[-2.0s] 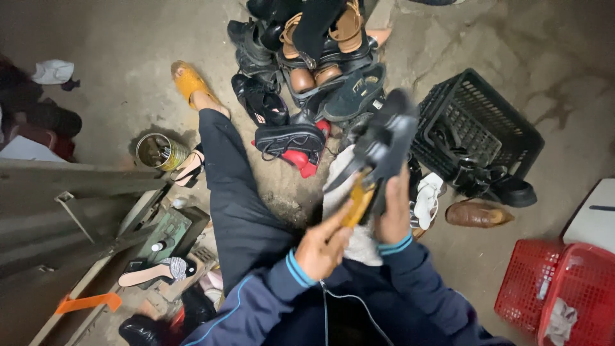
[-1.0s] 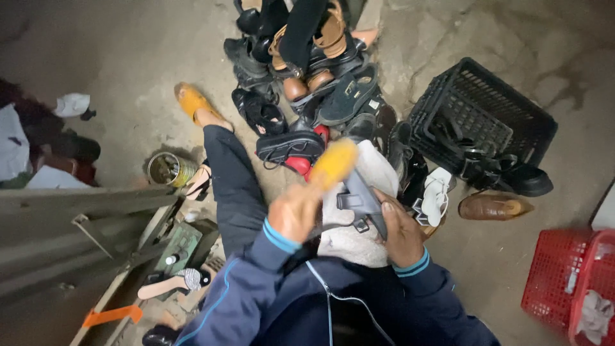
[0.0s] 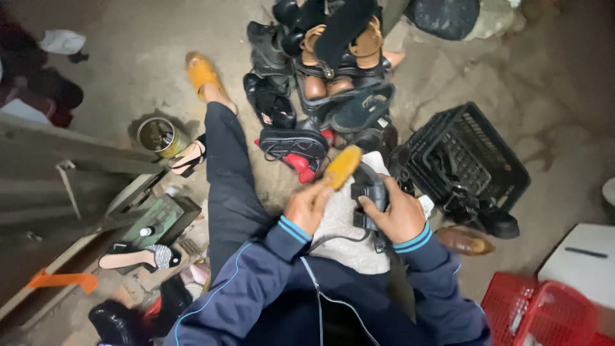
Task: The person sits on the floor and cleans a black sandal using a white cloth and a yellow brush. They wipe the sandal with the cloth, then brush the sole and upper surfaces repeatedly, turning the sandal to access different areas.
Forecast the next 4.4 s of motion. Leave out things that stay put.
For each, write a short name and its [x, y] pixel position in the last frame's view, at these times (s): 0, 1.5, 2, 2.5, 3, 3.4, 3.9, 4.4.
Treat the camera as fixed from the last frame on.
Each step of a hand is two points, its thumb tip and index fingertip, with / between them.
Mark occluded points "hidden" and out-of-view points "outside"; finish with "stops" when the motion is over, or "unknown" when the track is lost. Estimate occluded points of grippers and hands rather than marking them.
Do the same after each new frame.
black strapped sandal: [371, 197] [377, 193] [378, 201] [381, 209] [385, 215] [384, 212] [381, 210] [377, 205]
yellow shoe brush: [341, 168] [361, 192] [360, 196] [360, 195] [348, 182] [353, 177] [329, 189] [337, 178]
left hand: [331, 189]/[333, 179] [343, 217]/[350, 199] [337, 221]/[347, 207] [341, 221]/[352, 212] [329, 207]/[338, 201] [334, 198]/[342, 181] [316, 201]/[321, 188] [321, 204]/[328, 197]
right hand: [363, 203]/[377, 180] [388, 205]/[403, 190] [394, 225]/[395, 203] [399, 238]/[403, 215] [405, 242]/[408, 222] [409, 238]/[413, 221] [410, 233]/[410, 219] [394, 223]/[397, 209]

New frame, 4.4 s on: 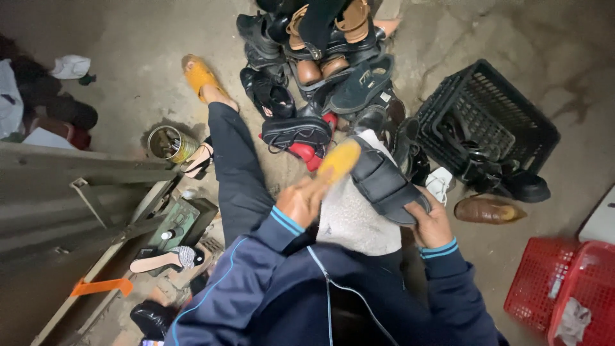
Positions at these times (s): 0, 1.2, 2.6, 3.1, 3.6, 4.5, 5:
black strapped sandal: [386, 185] [391, 183] [370, 157] [367, 162] [365, 159] [412, 151] [399, 143]
yellow shoe brush: [337, 162] [344, 164] [371, 190] [358, 189] [357, 191] [369, 213] [358, 207]
left hand: [324, 191]/[330, 182] [322, 188]/[329, 181] [355, 219]/[359, 201] [347, 211]/[353, 191] [350, 216]/[352, 196] [347, 242]/[353, 217] [337, 239]/[342, 212]
right hand: [406, 201]/[408, 186] [414, 196]/[414, 177] [386, 192]/[385, 189] [382, 199]/[395, 169] [377, 204]/[392, 174] [442, 157]/[390, 141] [426, 155]/[377, 138]

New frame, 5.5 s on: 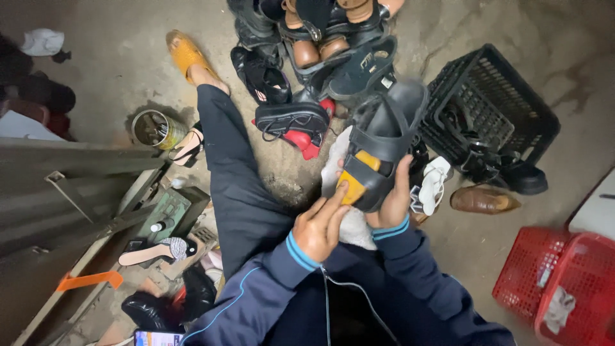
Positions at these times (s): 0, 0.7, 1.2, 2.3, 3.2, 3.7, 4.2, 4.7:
black strapped sandal: [382, 144] [389, 138] [359, 180] [286, 291] [295, 148] [298, 124] [292, 122] [300, 143]
yellow shoe brush: [357, 179] [358, 173] [273, 170] [248, 253] [267, 213] [278, 166] [280, 139] [286, 161]
left hand: [347, 207]/[351, 181] [348, 201]/[351, 177] [278, 207]/[263, 182] [262, 288]/[235, 252] [256, 242]/[255, 217] [266, 192]/[270, 169] [275, 169]/[274, 148] [288, 194]/[273, 169]
right hand: [408, 160]/[371, 140] [412, 148]/[383, 130] [381, 178]/[348, 179] [325, 294]/[281, 260] [329, 125]/[278, 131] [331, 102]/[308, 98] [316, 102]/[298, 93] [320, 116]/[292, 115]

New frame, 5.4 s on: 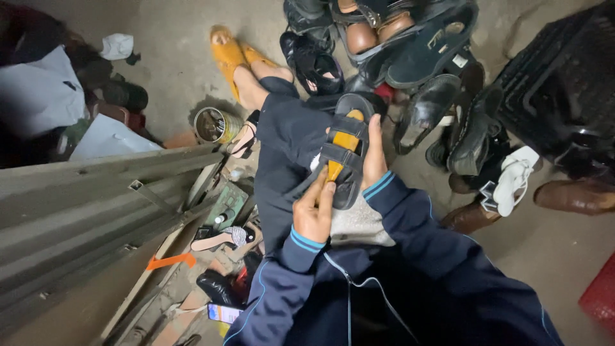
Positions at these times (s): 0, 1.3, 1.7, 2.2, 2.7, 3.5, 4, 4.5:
black strapped sandal: [346, 149] [382, 124] [374, 136] [351, 164] [359, 156] [341, 162] [334, 167] [339, 163]
yellow shoe brush: [343, 146] [355, 186] [352, 193] [342, 173] [323, 203] [331, 205] [306, 159] [317, 161]
left hand: [331, 187]/[328, 169] [334, 227]/[335, 206] [334, 233]/[333, 211] [335, 209]/[326, 183] [306, 237]/[305, 215] [331, 223]/[321, 194] [308, 178]/[291, 156] [317, 178]/[304, 153]
right hand: [362, 111]/[344, 108] [427, 103]/[375, 99] [416, 112]/[359, 117] [384, 134]/[337, 134] [365, 121]/[358, 111] [362, 181]/[364, 159] [352, 180]/[345, 158] [358, 180]/[354, 157]

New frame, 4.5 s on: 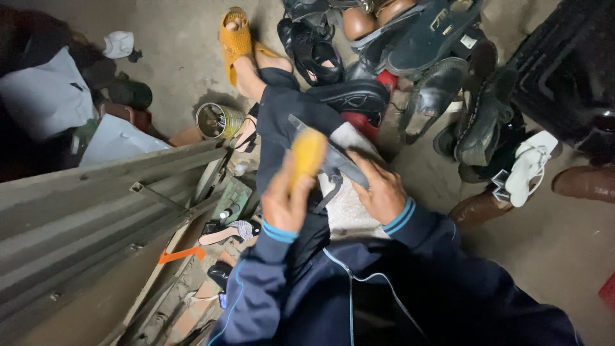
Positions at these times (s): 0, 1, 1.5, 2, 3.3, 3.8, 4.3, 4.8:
black strapped sandal: [332, 159] [373, 167] [363, 168] [363, 162] [365, 162] [363, 172] [355, 161] [353, 168]
yellow shoe brush: [307, 159] [319, 156] [308, 149] [306, 149] [314, 155] [317, 156] [311, 170] [303, 171]
left hand: [308, 176]/[293, 152] [321, 178]/[307, 152] [312, 165]/[297, 144] [308, 167]/[296, 147] [318, 175]/[305, 156] [319, 174]/[310, 154] [315, 190]/[301, 170] [308, 191]/[292, 167]
right hand: [353, 175]/[348, 152] [390, 186]/[394, 164] [382, 191]/[381, 178] [389, 180]/[389, 169] [383, 177]/[387, 153] [378, 182]/[381, 158] [378, 169]/[369, 164] [385, 179]/[379, 200]

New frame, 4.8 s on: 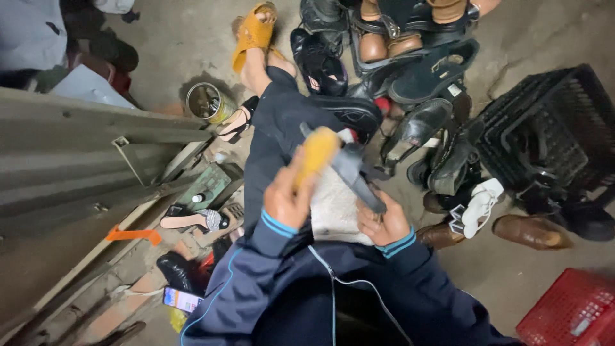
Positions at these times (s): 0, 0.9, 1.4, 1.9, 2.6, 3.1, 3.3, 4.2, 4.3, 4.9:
black strapped sandal: [348, 171] [342, 150] [372, 188] [378, 182] [382, 178] [376, 184] [412, 194] [506, 255] [497, 228] [460, 242]
yellow shoe brush: [315, 157] [331, 171] [316, 164] [316, 169] [330, 156] [309, 194] [302, 221] [388, 267] [383, 292] [447, 285]
left hand: [314, 177]/[306, 151] [324, 195]/[321, 168] [315, 184]/[308, 160] [314, 187]/[309, 162] [328, 172]/[324, 146] [308, 211]/[300, 184] [306, 240]/[292, 206] [371, 291]/[372, 251] [373, 307]/[381, 278] [428, 303]/[439, 271]
right hand: [375, 187]/[367, 204] [371, 180]/[368, 204] [398, 195]/[406, 230] [409, 196]/[404, 200] [414, 184]/[415, 184] [396, 180]/[400, 172] [469, 197]/[471, 180] [600, 257]/[591, 255] [578, 211]/[572, 206] [547, 222]/[492, 181]

